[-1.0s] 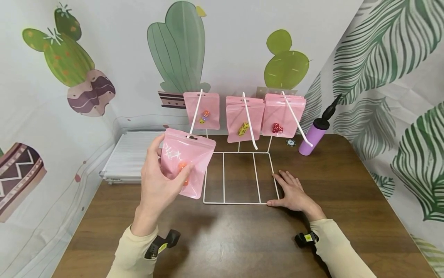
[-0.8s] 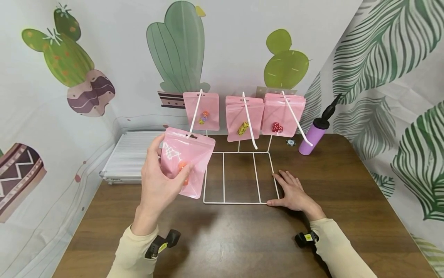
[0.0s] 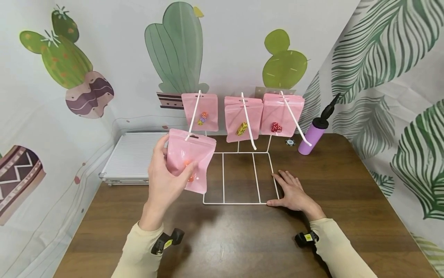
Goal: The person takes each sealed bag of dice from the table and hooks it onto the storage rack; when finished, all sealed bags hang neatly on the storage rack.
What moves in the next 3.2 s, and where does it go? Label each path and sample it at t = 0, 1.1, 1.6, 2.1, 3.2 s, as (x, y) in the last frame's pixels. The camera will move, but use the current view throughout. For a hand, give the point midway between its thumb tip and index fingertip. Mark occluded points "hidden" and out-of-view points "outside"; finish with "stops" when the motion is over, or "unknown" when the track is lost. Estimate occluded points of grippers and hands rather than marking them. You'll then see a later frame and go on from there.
pink sealed bag with orange dice: (189, 161) (199, 119) stops
left hand: (184, 148) (194, 110) (194, 111) (193, 116) (208, 167)

